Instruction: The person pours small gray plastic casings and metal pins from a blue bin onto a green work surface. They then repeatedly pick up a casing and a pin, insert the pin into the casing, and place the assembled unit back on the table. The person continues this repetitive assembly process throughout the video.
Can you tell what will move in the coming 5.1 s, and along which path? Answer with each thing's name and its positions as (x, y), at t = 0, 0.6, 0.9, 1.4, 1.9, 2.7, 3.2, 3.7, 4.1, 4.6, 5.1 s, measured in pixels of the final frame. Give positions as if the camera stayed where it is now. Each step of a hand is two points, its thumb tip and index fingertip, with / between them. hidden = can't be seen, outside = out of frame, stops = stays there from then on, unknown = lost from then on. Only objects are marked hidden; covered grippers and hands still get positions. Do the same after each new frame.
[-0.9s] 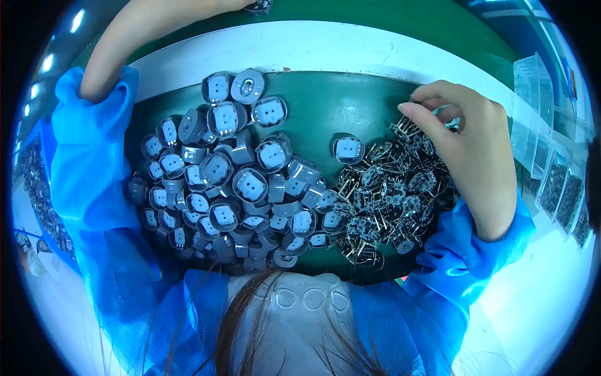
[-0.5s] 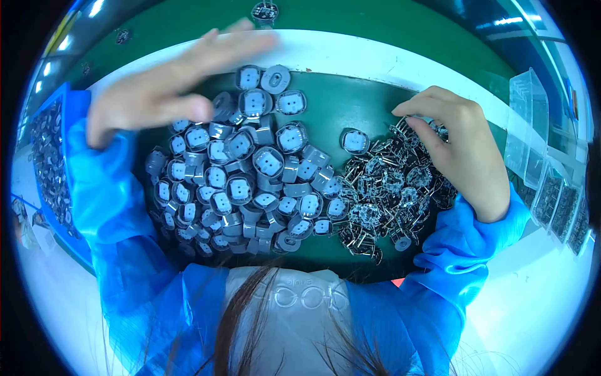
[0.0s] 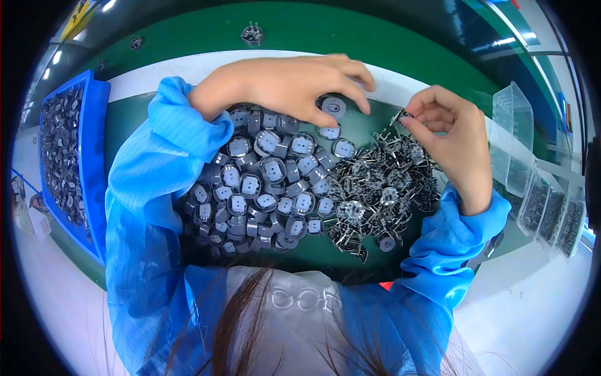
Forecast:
metal pin insert: (402, 118) (384, 111) (421, 91) (419, 92) (403, 100) (396, 98) (387, 96) (391, 95) (394, 86) (411, 85) (428, 83)
gray plastic casing: (332, 106) (342, 87) (344, 60) (358, 122) (355, 114) (351, 100) (379, 91) (388, 93) (392, 77) (402, 82) (420, 79)
left hand: (330, 124)/(362, 111) (329, 94)/(340, 78) (334, 80)/(355, 53) (349, 93)/(378, 77) (360, 118)/(370, 103) (331, 102)/(361, 91) (367, 109)/(379, 85) (378, 105)/(396, 86) (379, 87)/(398, 67) (387, 97)/(408, 71) (393, 90)/(423, 65)
right hand: (407, 120)/(406, 102) (379, 107)/(372, 90) (416, 82)/(412, 67) (420, 84)/(421, 72) (406, 90)/(410, 81) (396, 86)/(399, 80) (393, 86)/(401, 74) (395, 89)/(402, 66) (389, 93)/(400, 44) (421, 85)/(428, 52) (436, 77)/(446, 64)

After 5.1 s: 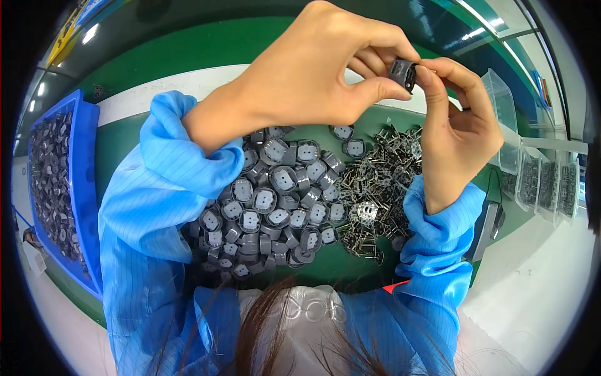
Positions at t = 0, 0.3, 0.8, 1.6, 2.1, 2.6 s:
metal pin insert: (408, 75) (411, 66) (428, 81) (420, 108) (334, 31) (285, 38)
gray plastic casing: (401, 73) (406, 63) (420, 74) (408, 101) (326, 32) (283, 38)
left hand: (379, 88)/(403, 61) (391, 78)/(408, 50) (389, 83)/(418, 53) (378, 135)/(424, 97) (316, 45)/(328, 28) (299, 59)/(324, 31)
right hand: (416, 70)/(423, 57) (415, 68)/(431, 40) (416, 78)/(406, 45) (410, 97)/(385, 54) (387, 116)/(393, 95) (384, 133)/(390, 121)

